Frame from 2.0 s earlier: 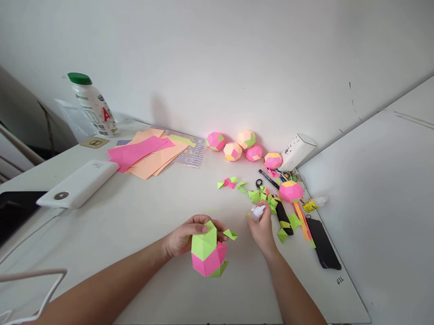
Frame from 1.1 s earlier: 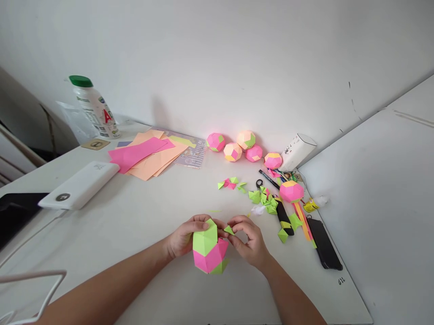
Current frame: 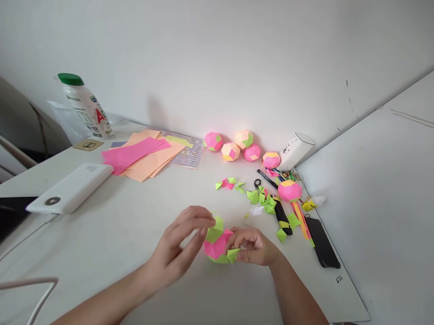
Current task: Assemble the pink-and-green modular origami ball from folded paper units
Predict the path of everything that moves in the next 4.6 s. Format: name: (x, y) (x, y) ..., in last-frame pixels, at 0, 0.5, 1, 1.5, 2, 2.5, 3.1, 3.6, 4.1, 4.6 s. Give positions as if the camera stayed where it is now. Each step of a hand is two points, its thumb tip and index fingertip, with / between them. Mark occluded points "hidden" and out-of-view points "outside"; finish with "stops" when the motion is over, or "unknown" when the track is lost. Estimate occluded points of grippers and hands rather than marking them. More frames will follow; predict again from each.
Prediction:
unfinished pink-and-green origami ball: (218, 242) (216, 238) (222, 219) (217, 213) (213, 219) (210, 221) (212, 223) stops
folded green paper unit: (233, 255) (233, 255) (236, 245) (220, 260) (212, 268) (225, 237) (220, 241) stops
right hand: (236, 259)/(238, 256) (238, 259)/(240, 257) (239, 248)/(242, 249) (223, 268)/(228, 267) (217, 273)/(220, 274) (227, 242)/(227, 243) (222, 247)/(224, 248) (221, 246)/(222, 248) (224, 246)/(224, 245) (224, 244)/(224, 243)

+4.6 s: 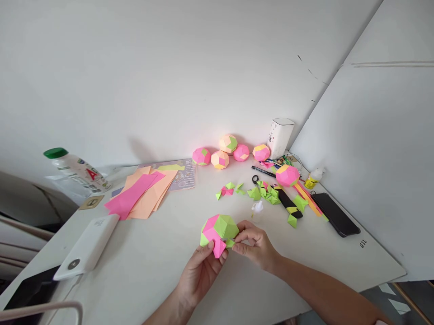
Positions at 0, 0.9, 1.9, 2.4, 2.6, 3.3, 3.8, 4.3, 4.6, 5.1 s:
left hand: (216, 240)/(217, 237) (216, 241)/(220, 241) (217, 241)/(220, 238) (219, 242)/(223, 234) (220, 242)/(225, 231) (220, 240)/(222, 231) (223, 242)/(224, 241) stops
right hand: (233, 248)/(234, 247) (233, 249)/(234, 248) (235, 241)/(238, 247) (235, 239)/(241, 246) stops

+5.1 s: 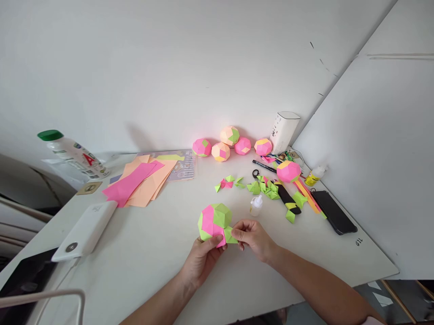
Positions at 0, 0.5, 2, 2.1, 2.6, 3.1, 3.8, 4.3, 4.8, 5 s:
unfinished pink-and-green origami ball: (214, 224) (215, 223) (222, 223) (222, 222) (221, 226) (222, 225) (222, 223) (221, 238) (223, 234) (224, 235)
left hand: (223, 235)/(222, 234) (223, 234)/(222, 232) (232, 238)/(234, 239) (231, 236)/(233, 238) (224, 237)/(228, 238) (223, 232)/(227, 234) (223, 229)/(228, 234) (217, 239)/(223, 237) (225, 242)/(227, 243) (228, 242)/(228, 244)
right hand: (231, 231)/(235, 236) (230, 230)/(236, 236) (229, 229)/(233, 237) (229, 230)/(231, 237) (232, 225)/(232, 233) (231, 230)/(233, 235) (229, 228)/(231, 239) (233, 223)/(225, 221) (230, 227)/(224, 216) (230, 226)/(225, 216)

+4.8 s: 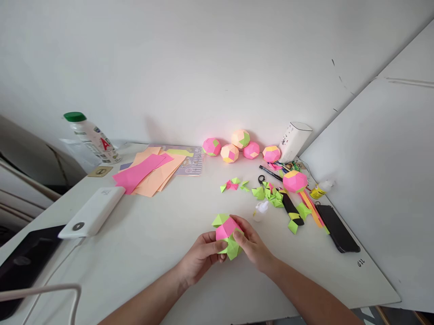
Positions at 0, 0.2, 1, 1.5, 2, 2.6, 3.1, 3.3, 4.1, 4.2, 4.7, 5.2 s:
unfinished pink-and-green origami ball: (227, 236) (228, 237) (228, 237) (228, 238) (226, 231) (222, 237) (219, 243) (218, 243) (216, 229) stops
left hand: (229, 244)/(230, 245) (231, 244)/(231, 246) (237, 248)/(235, 250) (236, 241)/(232, 249) (218, 222)/(227, 234) (219, 224)/(224, 229) (221, 229)/(223, 234) (222, 230)/(223, 234) (216, 226)/(220, 223) (215, 226)/(222, 227) (222, 230)/(229, 231) (221, 230)/(226, 232)
right hand: (234, 229)/(228, 217) (235, 228)/(229, 217) (234, 226)/(229, 224) (234, 226)/(230, 225) (230, 242)/(228, 215) (233, 247)/(223, 244) (231, 251)/(225, 254) (230, 250)/(224, 254) (237, 234)/(237, 226) (234, 237)/(232, 232) (224, 245)/(226, 246) (224, 245)/(225, 245)

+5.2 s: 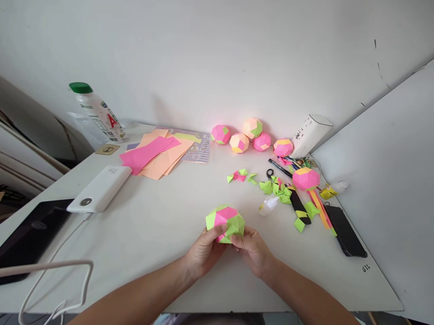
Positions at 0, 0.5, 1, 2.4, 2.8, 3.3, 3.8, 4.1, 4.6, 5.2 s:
unfinished pink-and-green origami ball: (225, 223) (227, 223) (227, 224) (230, 223) (230, 223) (230, 222) (230, 223) (230, 223) (234, 221) (242, 233)
left hand: (229, 222)/(234, 224) (230, 222)/(233, 224) (231, 222)/(233, 226) (232, 222)/(237, 224) (234, 231)/(240, 228) (234, 226)/(238, 226) (234, 225)/(237, 227) (234, 225)/(237, 227) (219, 211)/(237, 219) (237, 240)/(236, 215)
right hand: (231, 237)/(231, 237) (230, 236)/(232, 236) (230, 235)/(230, 234) (237, 227)/(234, 229) (242, 221)/(239, 232) (239, 225)/(234, 228) (238, 224)/(233, 227) (238, 225)/(234, 227) (244, 220)/(238, 221) (247, 222)/(240, 227)

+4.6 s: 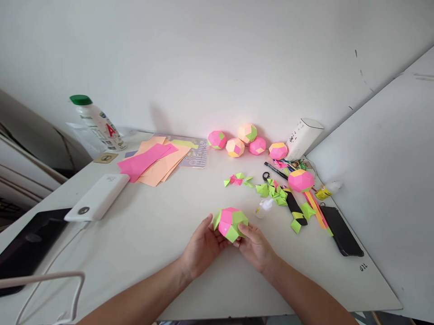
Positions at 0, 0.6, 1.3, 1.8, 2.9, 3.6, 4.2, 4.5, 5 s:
unfinished pink-and-green origami ball: (230, 224) (237, 236) (235, 236) (235, 236) (239, 236) (236, 236) (221, 233) (219, 235) (226, 239)
left hand: (215, 214)/(233, 222) (233, 243)/(232, 218) (235, 246)/(231, 219) (238, 245)/(234, 219) (231, 217)/(240, 216) (227, 221)/(225, 221) (211, 219)/(206, 224) (209, 220)/(205, 223) (215, 230)/(214, 229)
right hand: (239, 222)/(234, 224) (242, 224)/(236, 229) (239, 241)/(230, 232) (236, 242)/(231, 235) (250, 221)/(239, 215) (246, 217)/(238, 212) (240, 229)/(234, 217) (237, 232)/(232, 219) (241, 234)/(238, 222)

